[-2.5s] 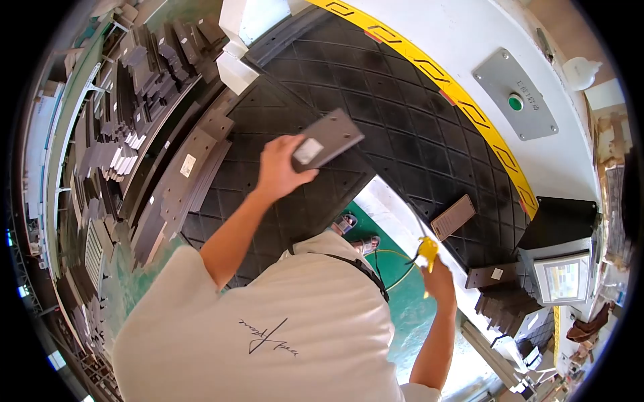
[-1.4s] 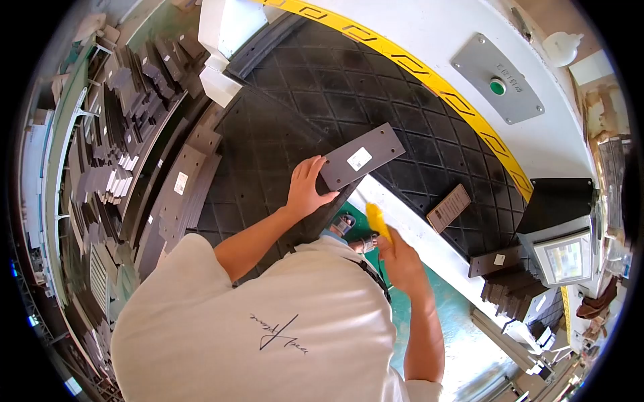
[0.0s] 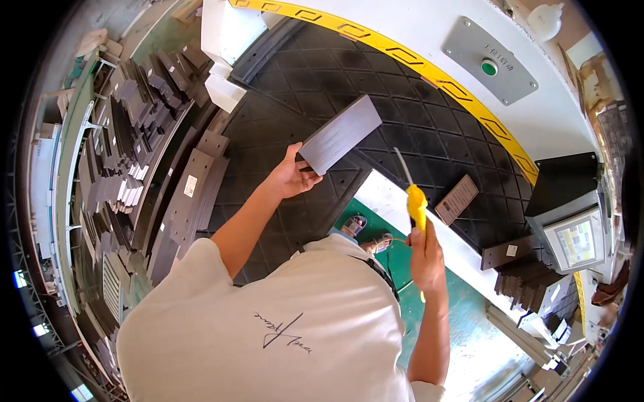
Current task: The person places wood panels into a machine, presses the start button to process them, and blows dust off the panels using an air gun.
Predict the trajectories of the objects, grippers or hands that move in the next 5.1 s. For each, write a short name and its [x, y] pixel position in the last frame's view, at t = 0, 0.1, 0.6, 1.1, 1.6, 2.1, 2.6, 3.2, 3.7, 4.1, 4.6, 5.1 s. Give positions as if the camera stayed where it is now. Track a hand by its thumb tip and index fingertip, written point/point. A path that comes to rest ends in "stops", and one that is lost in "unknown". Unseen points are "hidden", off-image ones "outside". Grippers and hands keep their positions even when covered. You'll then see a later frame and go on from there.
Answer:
dark wood panel with white label: [340, 135] [340, 135] [359, 158] [359, 154] [357, 112] [348, 51] [347, 49] [349, 51] [357, 55] stops
yellow air gun: [417, 206] [418, 208] [418, 192] [384, 217] [426, 192] [413, 194] [471, 174] [428, 180] [419, 211] [433, 247] [436, 280] [436, 264]
left hand: [299, 143]/[317, 162] [302, 142]/[318, 161] [328, 191]/[321, 158] [327, 191]/[315, 157] [337, 153]/[317, 126] [345, 76]/[323, 56] [349, 73]/[327, 54] [348, 72]/[326, 55] [434, 153]/[429, 142] [460, 192]/[453, 183] [441, 141]/[440, 150] [449, 203]/[446, 189]
right hand: [415, 229]/[418, 218] [422, 225]/[419, 222] [422, 210]/[422, 206] [394, 236]/[391, 231] [418, 227]/[405, 213] [402, 232]/[398, 207] [427, 208]/[451, 177] [405, 217]/[413, 190] [407, 236]/[403, 219] [439, 275]/[407, 248] [444, 296]/[414, 283] [442, 281]/[412, 267]

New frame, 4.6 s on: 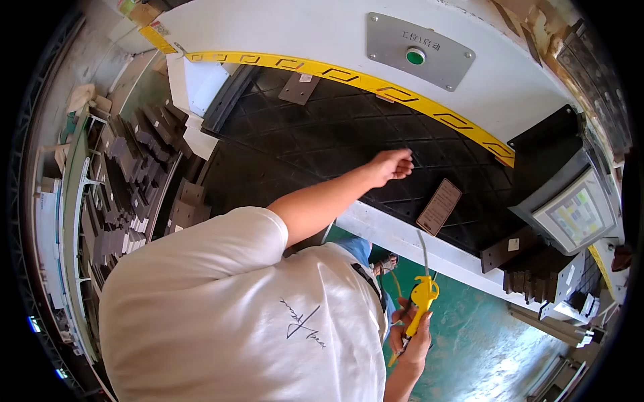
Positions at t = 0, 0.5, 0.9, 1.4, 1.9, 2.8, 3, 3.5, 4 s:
yellow air gun: [424, 296] [413, 280] [373, 279] [372, 279] [375, 280] [374, 279] [374, 279] [373, 284] [447, 313]
left hand: [409, 151]/[410, 160] [430, 212]/[424, 198] [434, 200]/[427, 198] [432, 210]/[427, 197] [433, 211]/[427, 198] [433, 208]/[426, 199] [432, 209]/[426, 199] [427, 219]/[426, 199] [427, 220]/[427, 198]
right hand: [433, 312]/[401, 303] [420, 298]/[389, 288] [375, 300]/[364, 294] [371, 301]/[366, 289] [374, 302]/[369, 288] [372, 301]/[367, 288] [373, 301]/[367, 288] [369, 302]/[366, 291] [436, 330]/[433, 325]

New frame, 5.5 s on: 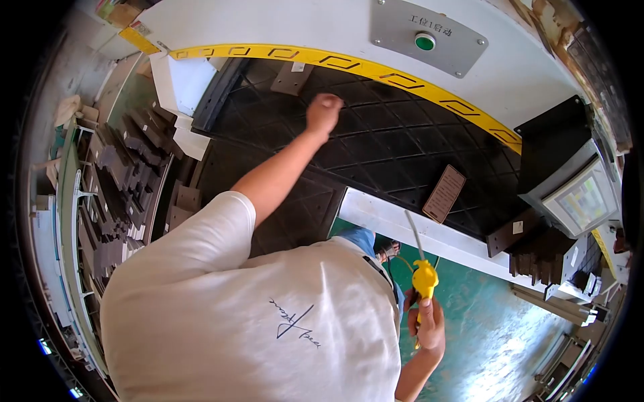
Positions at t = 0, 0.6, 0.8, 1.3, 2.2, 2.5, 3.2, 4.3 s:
dark wood panel with white label: [293, 75] [296, 75] [317, 92] [325, 123] [315, 117] [314, 117] [290, 102] [287, 74]
yellow air gun: [425, 280] [399, 249] [392, 238] [385, 217] [387, 210] [379, 218] [378, 224] [429, 163]
left hand: [339, 101]/[336, 98] [306, 95]/[288, 84] [315, 120]/[299, 99] [337, 182]/[340, 140] [334, 158]/[334, 142] [331, 155]/[332, 143] [293, 141]/[276, 127] [301, 97]/[283, 98]
right hand: [426, 299]/[405, 297] [403, 265]/[391, 268] [396, 255]/[385, 258] [383, 233]/[386, 237] [383, 226]/[382, 234] [381, 230]/[379, 244] [374, 243]/[367, 242] [386, 215]/[402, 173]

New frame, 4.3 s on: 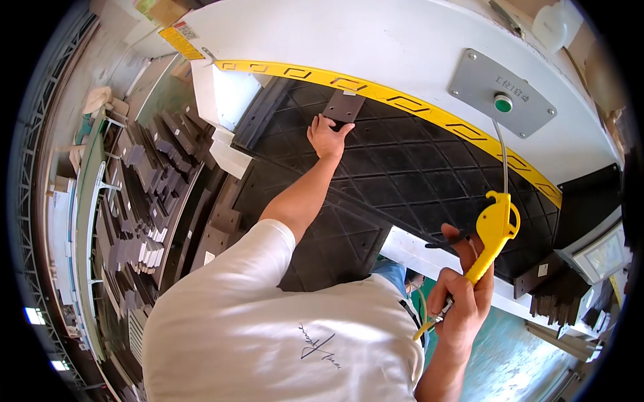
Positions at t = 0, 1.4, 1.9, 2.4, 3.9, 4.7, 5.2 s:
yellow air gun: [495, 228] [442, 301] [458, 298] [432, 270] [433, 298] [467, 325] [486, 342]
left hand: [351, 127]/[333, 126] [477, 239]/[472, 225] [475, 241]/[467, 231] [478, 237]/[468, 233] [471, 252]/[468, 232] [473, 249]/[468, 232] [480, 236]/[470, 231]
right hand: [453, 276]/[468, 233] [431, 347]/[419, 313] [470, 322]/[445, 305] [434, 296]/[433, 274] [435, 322]/[435, 298] [464, 351]/[471, 324] [481, 363]/[483, 347]

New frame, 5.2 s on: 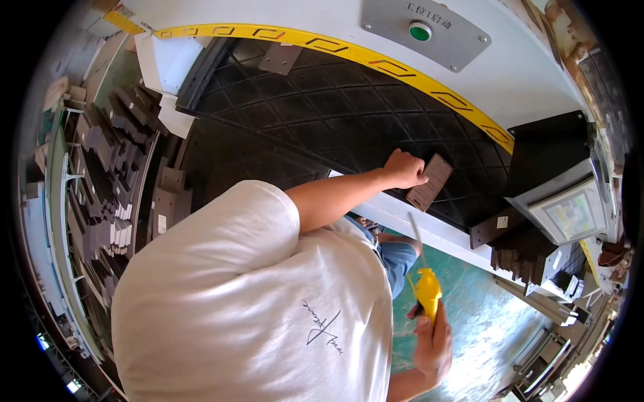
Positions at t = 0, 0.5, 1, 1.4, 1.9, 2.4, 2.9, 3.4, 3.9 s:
dark wood panel with white label: [280, 57] [280, 57] [280, 57] [280, 57] [280, 57] [296, 65] [344, 135] stops
yellow air gun: [429, 292] [435, 281] [402, 291] [426, 277] [425, 251] [397, 218] [359, 202] [407, 172] [393, 191]
left hand: [426, 181]/[416, 176] [397, 139]/[394, 141] [418, 192]/[414, 180] [410, 154]/[406, 160] [291, 75]/[270, 64] [299, 88]/[280, 72] [320, 176]/[310, 143] unknown
right hand: [423, 315]/[427, 298] [428, 303]/[430, 291] [399, 314]/[403, 291] [420, 297]/[423, 284] [417, 274]/[429, 260] [392, 241]/[392, 233] [364, 217]/[369, 211] [406, 184]/[413, 185] [393, 208]/[394, 203]

